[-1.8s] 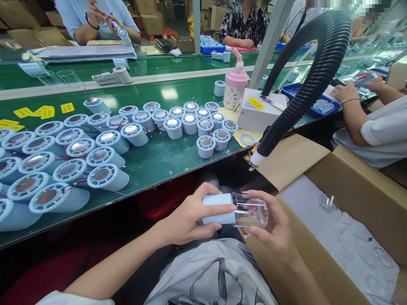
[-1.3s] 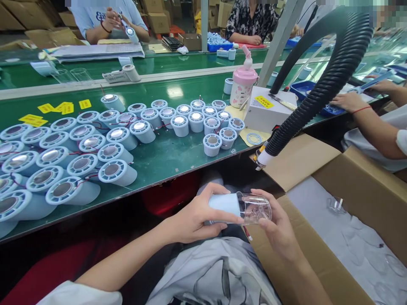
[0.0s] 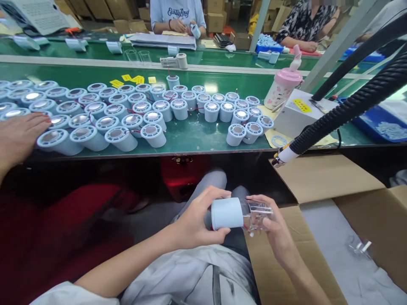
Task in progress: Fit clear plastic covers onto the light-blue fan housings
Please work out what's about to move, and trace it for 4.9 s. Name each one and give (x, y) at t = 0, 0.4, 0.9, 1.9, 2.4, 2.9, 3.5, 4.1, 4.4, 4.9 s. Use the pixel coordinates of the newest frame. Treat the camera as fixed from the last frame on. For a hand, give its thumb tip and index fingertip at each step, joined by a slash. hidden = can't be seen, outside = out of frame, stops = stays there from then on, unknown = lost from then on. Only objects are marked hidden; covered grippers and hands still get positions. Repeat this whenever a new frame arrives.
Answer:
light-blue fan housing: (227, 213) (221, 223) (225, 228) (232, 235) (212, 216) (202, 213) (220, 224) (235, 223) (233, 219) (234, 227)
clear plastic cover: (258, 215) (258, 245) (255, 257) (255, 269) (251, 220) (245, 216) (241, 218) (239, 224) (237, 220) (239, 228)
left hand: (226, 230)/(232, 196) (223, 237)/(224, 210) (224, 244)/(236, 223) (234, 253)/(243, 228) (207, 207)/(216, 199) (201, 197)/(210, 202) (230, 225)/(232, 221) (237, 243)/(244, 209) (235, 236)/(236, 200) (235, 254)/(243, 208)
right hand: (263, 215)/(256, 198) (259, 222)/(249, 232) (239, 232)/(240, 250) (246, 236)/(247, 255) (260, 201)/(250, 204) (250, 207)/(243, 209) (239, 230)/(232, 225) (254, 213)/(250, 222) (246, 238)/(240, 216) (247, 243)/(245, 219)

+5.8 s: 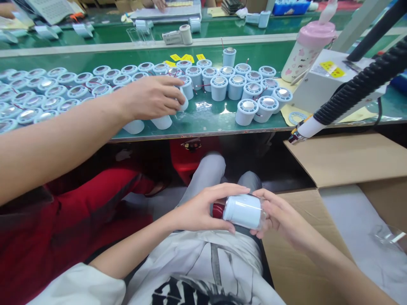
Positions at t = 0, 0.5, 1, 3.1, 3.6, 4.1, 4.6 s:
light-blue fan housing: (242, 211) (244, 214) (241, 205) (180, 26) (148, 11) stops
clear plastic cover: (246, 212) (248, 214) (243, 205) (180, 27) (148, 13) stops
light-blue fan housing: hidden (177, 103) (177, 103) (177, 103) (168, 104) (212, 159) (214, 175)
left hand: (239, 237)/(251, 193) (239, 241)/(256, 199) (241, 225)/(243, 186) (194, 42)/(191, 37) (179, 106)/(163, 104) (182, 123)/(195, 146) (191, 180)/(197, 155)
right hand: (259, 200)/(250, 202) (257, 193)/(247, 221) (251, 226)/(252, 198) unknown

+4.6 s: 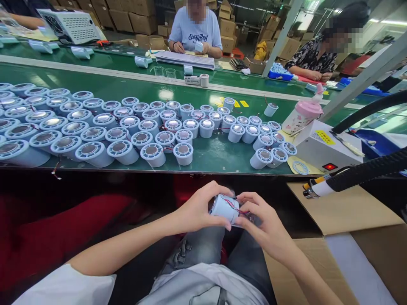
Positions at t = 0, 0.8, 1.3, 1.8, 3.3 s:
light-blue fan housing: (225, 209) (235, 218) (238, 225) (239, 226) (276, 199)
clear plastic cover: (242, 215) (238, 218) (241, 226) (244, 229) (291, 200)
left hand: (233, 227)/(233, 199) (235, 242)/(241, 198) (233, 253)/(246, 205) (234, 254)/(248, 209) (279, 211)/(287, 189)
right hand: (237, 219)/(239, 222) (245, 236)/(245, 213) (251, 229)/(246, 213) (253, 214)/(247, 216) (286, 195)/(271, 201)

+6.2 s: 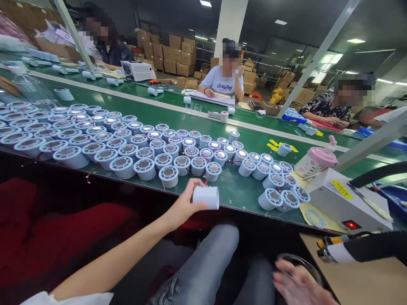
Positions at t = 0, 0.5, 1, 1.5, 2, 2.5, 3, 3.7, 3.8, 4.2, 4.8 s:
light-blue fan housing: (206, 197) (229, 258) (229, 260) (237, 266) (244, 265) (246, 278) (248, 283) (248, 284) (249, 286) (252, 279) (314, 256)
clear plastic cover: (298, 273) (256, 263) (250, 259) (245, 275) (248, 269) (252, 282) (254, 287) (254, 289) (255, 291) (257, 283) (316, 260)
left hand: (207, 199)/(206, 189) (239, 257)/(241, 255) (237, 267)/(242, 261) (237, 301)/(252, 256) (240, 290)/(249, 244) outside/(256, 253) outside/(260, 261) outside/(260, 265) outside/(260, 267) outside/(260, 249) (314, 264)/(322, 244)
right hand: (285, 276)/(267, 259) (248, 271)/(241, 252) (254, 276)/(241, 257) (252, 265)/(258, 289) (253, 296)/(252, 269) outside/(259, 275) (263, 303)/(260, 272) (268, 271)/(255, 277) (269, 270)/(255, 282) (266, 261)/(249, 282) (322, 253)/(303, 255)

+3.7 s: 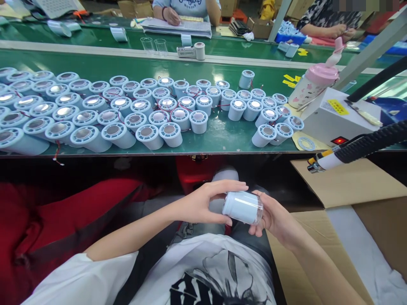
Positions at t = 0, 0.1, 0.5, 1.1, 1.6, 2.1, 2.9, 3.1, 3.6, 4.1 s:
light-blue fan housing: (241, 207) (242, 208) (244, 202) (298, 173) (291, 182) (286, 189) (274, 195) (272, 198) (267, 198) (261, 205)
clear plastic cover: (246, 208) (247, 209) (249, 204) (301, 175) (295, 185) (290, 192) (278, 196) (276, 200) (270, 199) (263, 206)
left hand: (233, 229)/(250, 190) (233, 230)/(250, 192) (237, 224)/(250, 179) (296, 179)/(304, 163) (288, 184)/(297, 171) (283, 183)/(289, 176) (265, 215)/(284, 176) (264, 216)/(282, 182) (261, 217)/(271, 180) (251, 223)/(270, 186)
right hand: (258, 193)/(247, 200) (259, 192)/(247, 204) (256, 187)/(242, 205) (302, 170)/(287, 176) (298, 179)/(279, 185) (295, 184)/(278, 194) (282, 187)/(269, 205) (278, 190)/(269, 216) (272, 220)/(277, 192) (267, 223)/(265, 195)

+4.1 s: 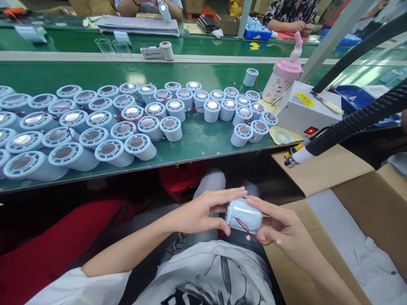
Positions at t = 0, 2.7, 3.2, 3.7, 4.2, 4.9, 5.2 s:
light-blue fan housing: (244, 216) (179, 36) (175, 64) stops
clear plastic cover: (245, 217) (180, 41) (175, 66) stops
light-blue fan housing: hidden hidden (161, 124) (195, 185) (222, 193) (231, 196) (232, 202)
left hand: (234, 238)/(250, 193) (185, 40)/(182, 38) (178, 130)/(161, 126) (196, 167)/(198, 178) (231, 216)/(231, 180) (231, 214)/(235, 178) (230, 225)/(239, 182)

